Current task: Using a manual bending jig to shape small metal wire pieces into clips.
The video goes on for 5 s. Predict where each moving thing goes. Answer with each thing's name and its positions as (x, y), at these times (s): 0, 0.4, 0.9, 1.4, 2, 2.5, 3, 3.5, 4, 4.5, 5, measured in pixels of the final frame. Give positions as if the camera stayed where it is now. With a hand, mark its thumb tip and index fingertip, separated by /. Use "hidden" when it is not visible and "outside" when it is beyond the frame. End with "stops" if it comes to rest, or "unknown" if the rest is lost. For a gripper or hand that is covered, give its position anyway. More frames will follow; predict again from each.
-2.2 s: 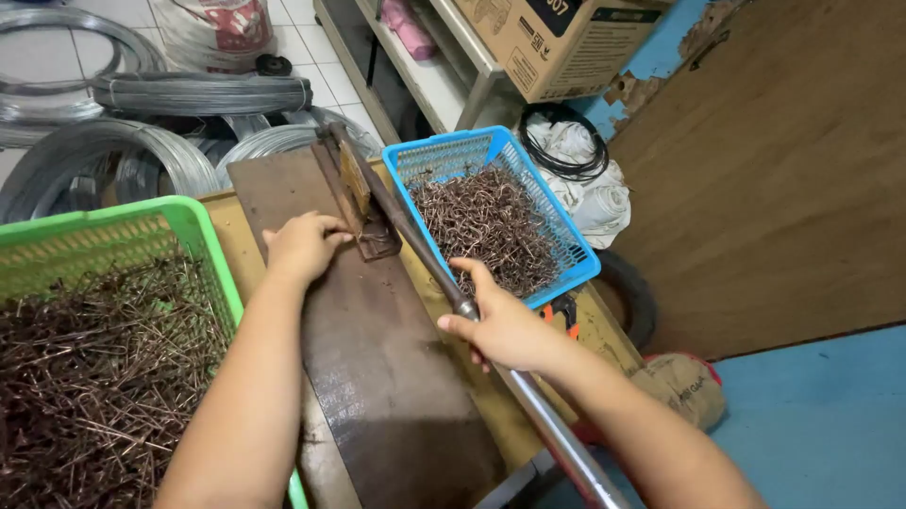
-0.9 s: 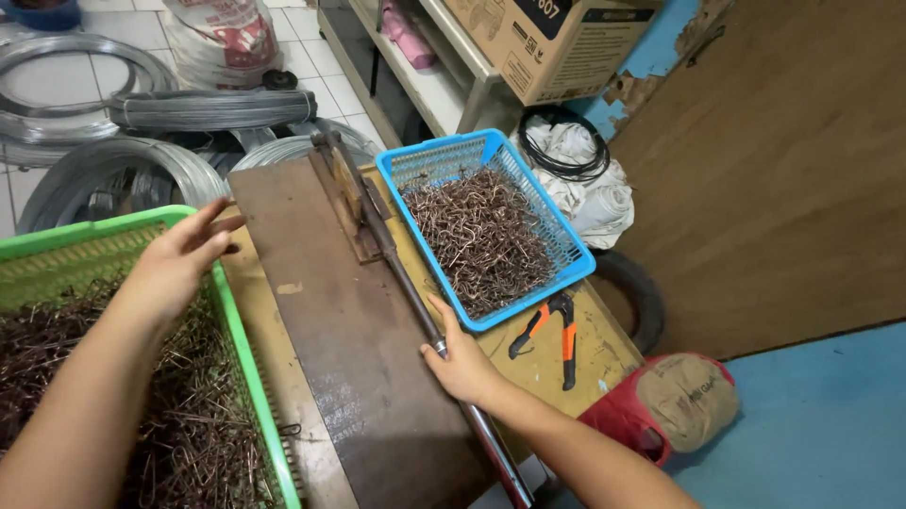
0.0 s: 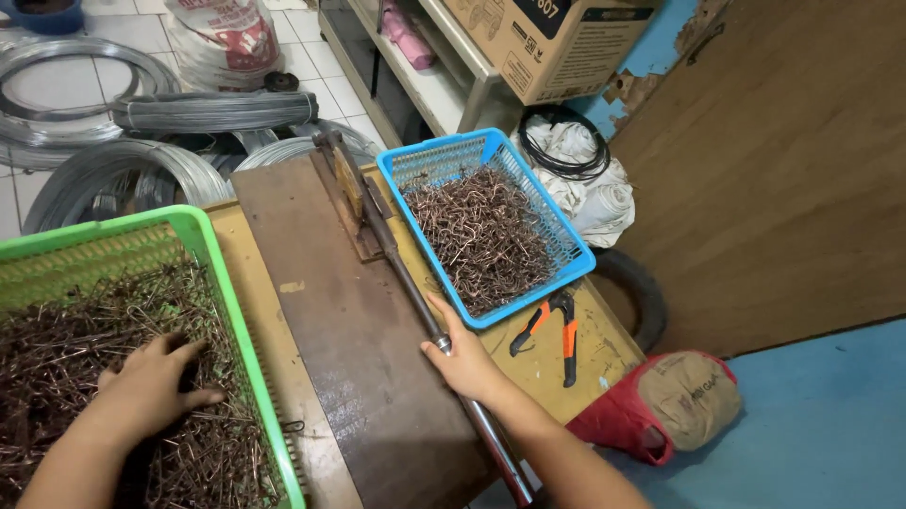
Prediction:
long metal bending jig lever: (439, 336) (440, 339) (440, 340) (439, 339) (440, 338) (440, 339) (440, 338) (440, 336) (439, 335) (449, 314) (445, 323)
small copper wire pieces: hidden hidden hidden (219, 372) (173, 345) (193, 319) (197, 315) (282, 272) (314, 235) (326, 228) (342, 220)
left hand: (223, 388)/(203, 341) (197, 366)/(199, 366) (202, 367)/(203, 349) (223, 381)/(219, 383) (160, 326)/(180, 321) (183, 332)/(188, 299) (187, 332)/(192, 299) (248, 292)/(248, 277) (317, 238)/(320, 228) (311, 235)/(314, 225) (328, 225)/(332, 217)

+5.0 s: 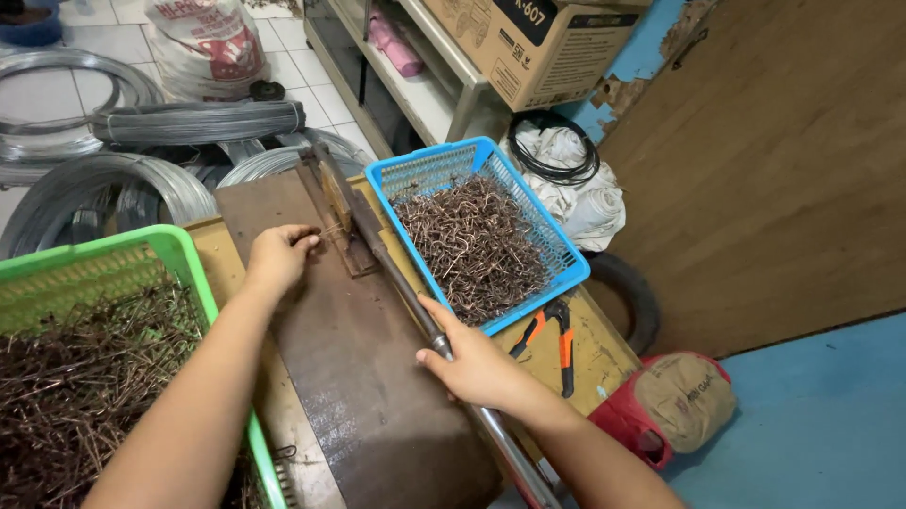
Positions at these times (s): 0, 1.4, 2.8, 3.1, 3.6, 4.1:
left hand: (315, 238)/(318, 230) (337, 228)/(331, 220) (335, 226)/(331, 221) (336, 226)/(332, 220) (468, 312)/(491, 257) (471, 310)/(491, 271)
right hand: (423, 359)/(419, 302) (411, 354)/(414, 304) (411, 354)/(411, 304) (412, 353)/(412, 304) (416, 350)/(421, 333) (403, 370)/(415, 347)

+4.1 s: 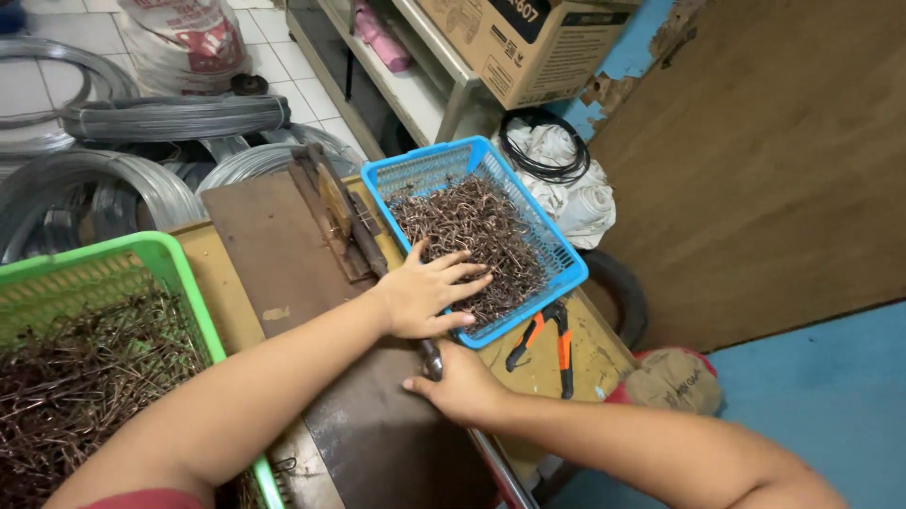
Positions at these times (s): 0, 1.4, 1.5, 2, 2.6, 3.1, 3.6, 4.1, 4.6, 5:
long metal bending jig lever: (429, 353) (429, 358) (429, 360) (430, 357) (427, 369) (431, 367) (450, 327) (438, 360) stops
small copper wire pieces: (340, 235) (340, 235) (340, 235) (340, 235) (330, 231) (330, 230) (349, 262) (279, 266) hidden hidden
left hand: (473, 319)/(492, 278) (469, 319)/(487, 283) (467, 323)/(486, 286) (464, 322)/(472, 278) (325, 227)/(314, 223) (320, 228)/(322, 228) (338, 260)/(345, 263) (256, 273)/(240, 283) (272, 215)/(275, 194) (172, 312)/(118, 277)
right hand: (404, 382)/(416, 357) (417, 366)/(425, 364) (417, 371)/(428, 368) (419, 369)/(432, 372) (410, 387)/(423, 320) (415, 384)/(421, 321) (437, 353)/(439, 273) (428, 375)/(435, 317) (426, 373)/(431, 320) (426, 375)/(417, 320)

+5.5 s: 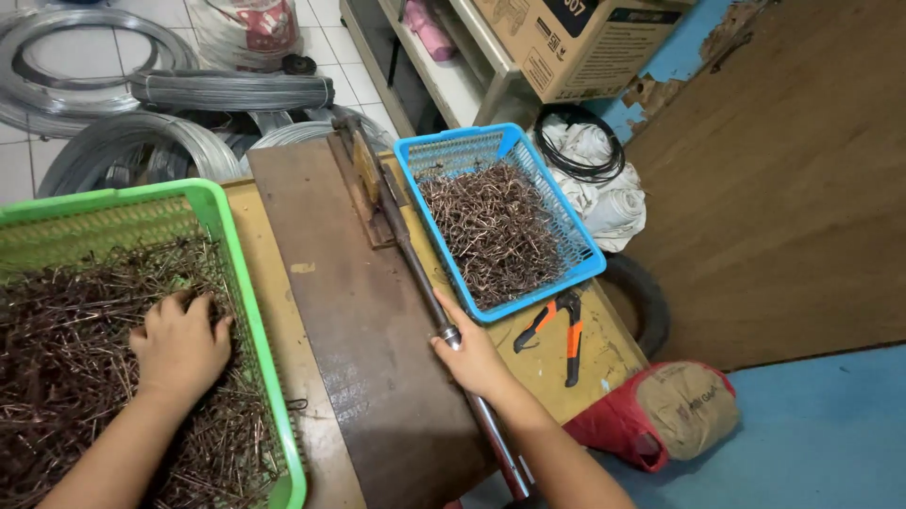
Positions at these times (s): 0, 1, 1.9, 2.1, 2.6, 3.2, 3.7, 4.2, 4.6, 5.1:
long metal bending jig lever: (446, 329) (447, 329) (446, 327) (457, 305) (451, 310) (446, 319) stops
small copper wire pieces: hidden (202, 278) (320, 219) (340, 208) (366, 201) stops
left hand: (227, 320)/(207, 299) (198, 288)/(203, 275) (309, 238)/(303, 220) (329, 221)/(327, 206) (358, 207)/(352, 193) (364, 198)/(356, 186) (367, 198)/(358, 187) (368, 200)/(359, 184) (490, 292)/(504, 234) (493, 290)/(506, 253)
right hand: (435, 338)/(434, 287) (435, 340)/(436, 288) (426, 346)/(427, 281) (444, 325)/(439, 271) (438, 327)/(435, 276) (436, 334)/(434, 286) (434, 334)/(432, 283) (431, 333)/(431, 282) (430, 327)/(443, 297) (423, 337)/(435, 324)

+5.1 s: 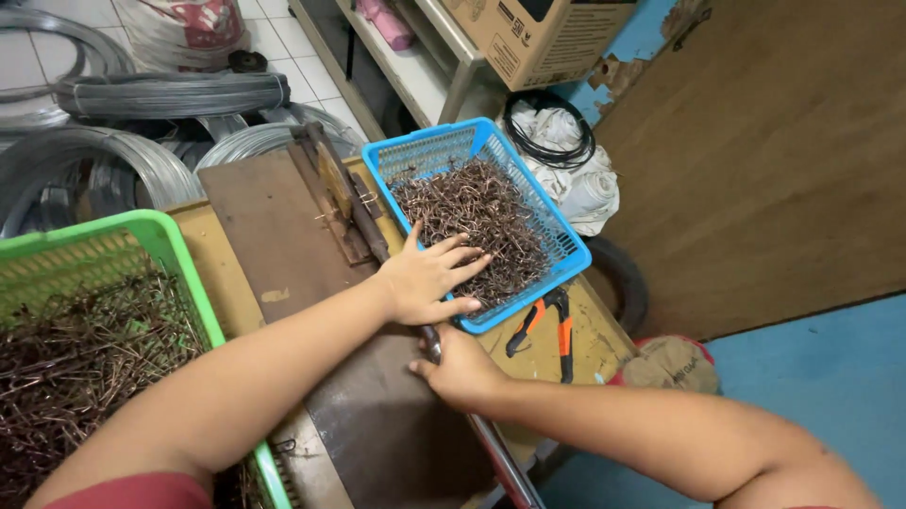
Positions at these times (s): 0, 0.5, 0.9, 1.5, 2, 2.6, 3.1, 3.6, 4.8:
long metal bending jig lever: (429, 338) (425, 338) (428, 339) (427, 342) (428, 348) (433, 351) (446, 298) (448, 300) (438, 350)
left hand: (480, 307)/(488, 263) (478, 308)/(485, 259) (477, 306)/(488, 255) (480, 314)/(485, 253) (327, 205)/(299, 190) (317, 214)/(320, 216) (317, 223)/(318, 220) (320, 232)/(322, 224) (336, 160)/(343, 128)
right hand: (409, 363)/(421, 346) (422, 355)/(418, 348) (423, 352)/(418, 345) (421, 351)/(420, 342) (418, 362)/(422, 329) (416, 364)/(424, 314) (435, 321)/(433, 249) (438, 324)/(433, 247) (423, 364)/(428, 313)

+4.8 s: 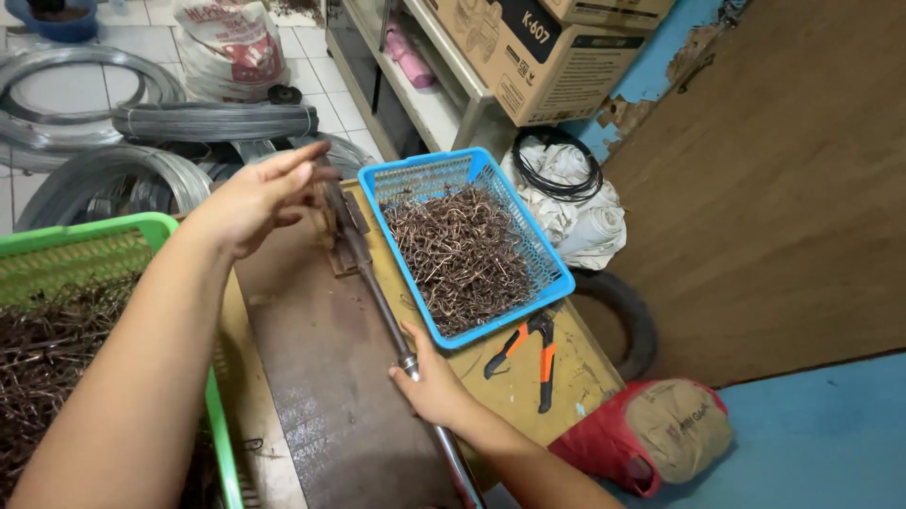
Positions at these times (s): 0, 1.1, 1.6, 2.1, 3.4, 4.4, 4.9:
long metal bending jig lever: (406, 358) (408, 358) (408, 359) (409, 360) (407, 359) (409, 358) (415, 341)
small copper wire pieces: hidden hidden hidden (103, 314) (167, 296) (252, 258) (319, 234)
left hand: (311, 170)/(325, 144) (188, 349)/(171, 317) (153, 380)/(157, 358) (101, 332)/(101, 301) (133, 301)/(163, 279) (241, 273)/(238, 256) (306, 236)/(305, 230)
right hand: (389, 369)/(401, 322) (392, 371)/(403, 321) (391, 371)/(399, 325) (392, 371)/(400, 326) (388, 372)/(397, 329) (391, 373)/(398, 317) (399, 361)/(404, 300)

